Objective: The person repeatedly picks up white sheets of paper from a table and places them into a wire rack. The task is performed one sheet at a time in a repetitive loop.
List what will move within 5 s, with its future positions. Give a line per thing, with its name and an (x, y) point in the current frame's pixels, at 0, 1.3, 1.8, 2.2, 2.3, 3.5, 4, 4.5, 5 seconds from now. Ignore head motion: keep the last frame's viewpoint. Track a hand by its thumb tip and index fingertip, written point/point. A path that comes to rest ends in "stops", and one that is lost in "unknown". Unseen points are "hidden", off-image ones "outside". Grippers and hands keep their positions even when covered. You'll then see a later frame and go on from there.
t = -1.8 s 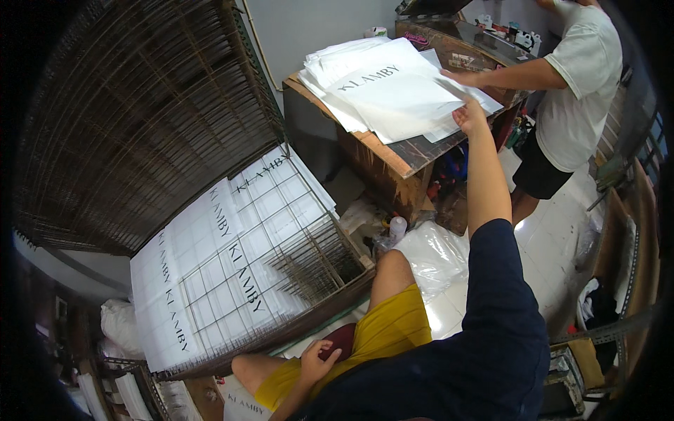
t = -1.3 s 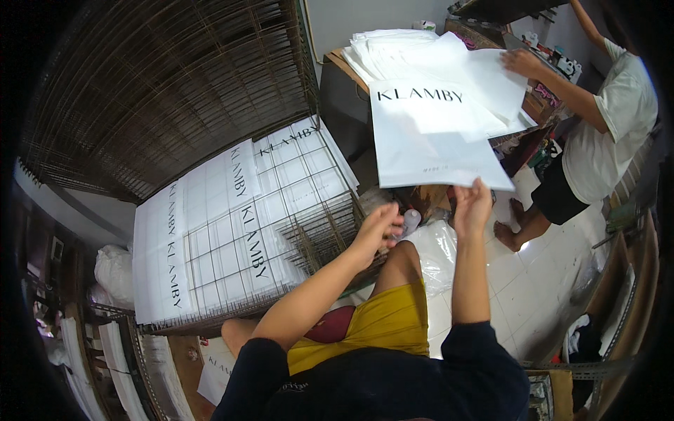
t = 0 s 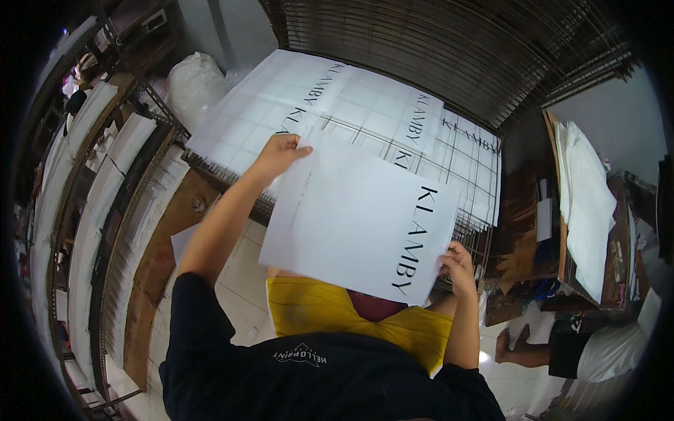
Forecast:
white KLAMBY printed sheet: (358, 221) (345, 170) (358, 171) (362, 173) (362, 173) (482, 222) stops
white KLAMBY printed sheet: hidden hidden hidden hidden hidden hidden (651, 287) (651, 287) (618, 254)
right hand: (442, 258)/(442, 249) (420, 203)/(425, 192) (418, 205)/(424, 193) (414, 203)/(421, 191) (414, 203)/(420, 190) (541, 269)/(560, 276) (541, 261)/(558, 275) (550, 275)/(567, 274) (612, 301)/(599, 282)

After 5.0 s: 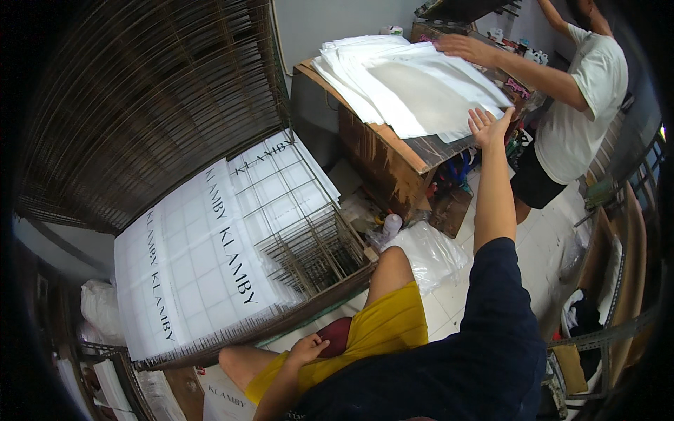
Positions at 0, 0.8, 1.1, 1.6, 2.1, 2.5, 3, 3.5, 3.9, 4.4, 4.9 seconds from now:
white KLAMBY printed sheet: (444, 84) (406, 144) (406, 151) (284, 168) (238, 120) (266, 164) (275, 176) (276, 178) stops
hinged wire rack shelf: (158, 114) (158, 114) (158, 114) (158, 114) (158, 114) (158, 114) (158, 114) (158, 114) (158, 114) (158, 114) (140, 92)
left hand: (328, 344)/(319, 346) (363, 178)/(371, 184) (362, 177)/(371, 180) (203, 146)/(225, 138) (174, 121)/(186, 120) (237, 208)/(242, 209) (253, 218)/(249, 211) (252, 226)/(245, 222) (253, 226)/(244, 221) (187, 162)/(162, 140) (113, 69)/(101, 50)
right hand: (513, 108)/(486, 112) (458, 187)/(445, 180) (485, 197)/(474, 188) (470, 114)/(433, 94) (297, 60)/(292, 62) (328, 163)/(325, 166) (333, 184)/(332, 180) (333, 186)/(334, 178) (334, 184)/(335, 177) (359, 197)/(365, 187) (387, 252)/(390, 248)

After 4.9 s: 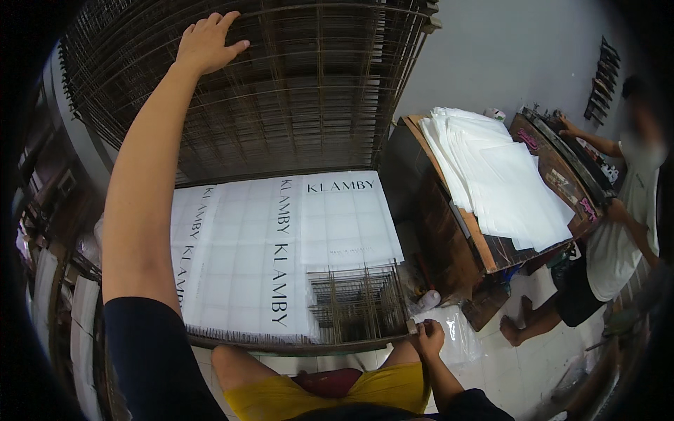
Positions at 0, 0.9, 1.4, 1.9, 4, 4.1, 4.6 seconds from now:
hinged wire rack shelf: (263, 79) (273, 258) stops
white KLAMBY printed sheet: hidden hidden (576, 168) (576, 168) (284, 320) (249, 331) (155, 282)
left hand: (241, 38)/(235, 12) (277, 342)/(270, 340) (286, 354)/(280, 345) (303, 387)/(303, 380) (193, 275)/(222, 273) (160, 299)/(181, 295) (330, 416)/(328, 401)
right hand: (421, 326)/(425, 323) (416, 334)/(424, 328) (436, 328)/(436, 328) (499, 292)/(498, 291) (394, 290)/(382, 275) (365, 281)/(349, 256) (96, 244)/(88, 249)

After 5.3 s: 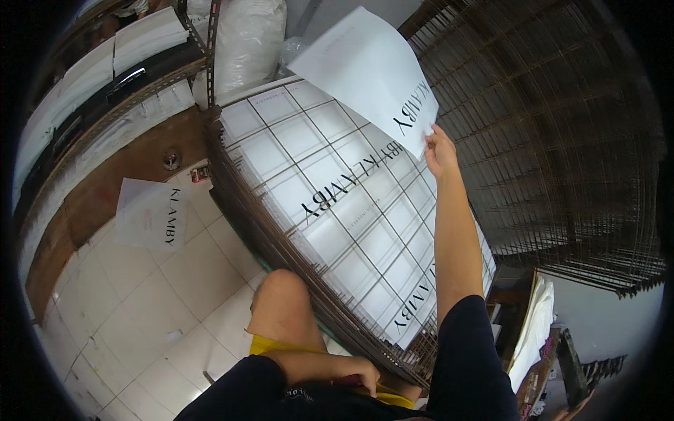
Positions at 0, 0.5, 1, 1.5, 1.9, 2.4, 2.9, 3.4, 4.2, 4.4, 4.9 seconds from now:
white KLAMBY printed sheet: (374, 76) (377, 106) (379, 107) (379, 107) (379, 109) (388, 112) stops
white KLAMBY printed sheet: hidden hidden hidden hidden hidden hidden hidden (559, 412) (559, 412) (559, 412) (529, 381)
left hand: (372, 399)/(362, 387) (373, 401)/(368, 392) (374, 402)/(366, 392) (373, 401)/(366, 390) (374, 401)/(367, 391) (365, 397)/(353, 385) (338, 380)/(327, 364) (330, 381)/(319, 365) stops
right hand: (429, 137)/(431, 126) (418, 160)/(425, 153) (419, 163)/(426, 156) (419, 163)/(425, 155) (419, 162)/(425, 155) (476, 266)/(490, 255) (492, 382)/(501, 383) (485, 377)/(493, 381) (490, 384)/(497, 386) (510, 402)/(508, 395) (507, 406)/(500, 399)

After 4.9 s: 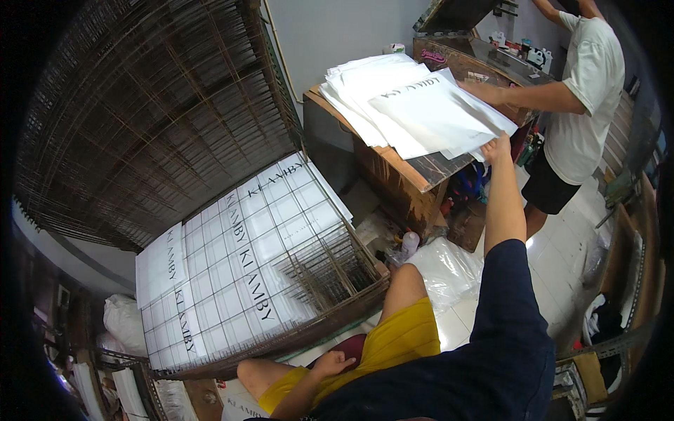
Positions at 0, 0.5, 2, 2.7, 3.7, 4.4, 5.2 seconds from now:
white KLAMBY printed sheet: (440, 111) (432, 140) (195, 364) (168, 290) (206, 235) (210, 230) (213, 227)
left hand: (355, 360)/(340, 365) (399, 278)/(399, 269) (161, 378)/(168, 366) (246, 402)/(256, 399) (246, 400)/(257, 400) (247, 401)/(256, 401) (274, 376)/(269, 379)
right hand: (501, 127)/(490, 135) (472, 177)/(465, 176) (263, 266)/(251, 264) (190, 206)/(181, 200) (262, 195)/(260, 187) (261, 196)/(257, 189) (410, 159)/(415, 150)

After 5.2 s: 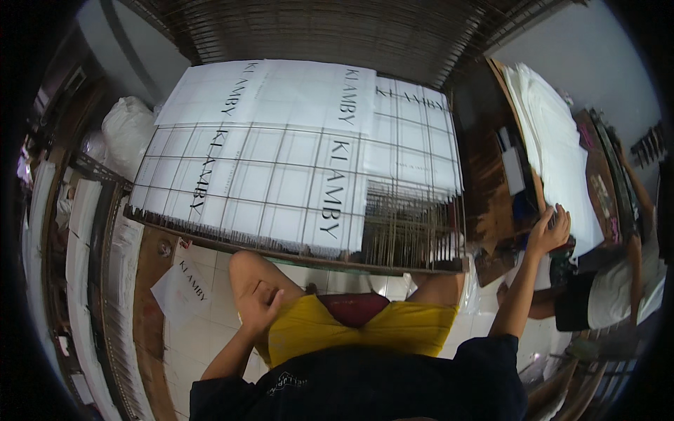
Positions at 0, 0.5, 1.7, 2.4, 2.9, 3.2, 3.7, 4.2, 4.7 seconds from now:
white KLAMBY printed sheet: hidden hidden hidden hidden (633, 206) (633, 206) (633, 206) (584, 181) (571, 183)
left hand: (280, 292)/(271, 291) (348, 311)/(344, 294) (355, 304)/(353, 283) (340, 307)/(337, 291) (342, 308)/(340, 294) (353, 314)/(351, 301) (348, 312)/(347, 299) (347, 307)/(345, 295) (433, 299)/(441, 281)
right hand: (552, 207)/(558, 204) (542, 218)/(548, 218) (545, 221)/(555, 216) (569, 226)/(563, 220) (570, 232)/(564, 228) (569, 232)/(564, 228) (597, 240)/(586, 230) (603, 240)/(585, 229) (576, 237)/(574, 232)

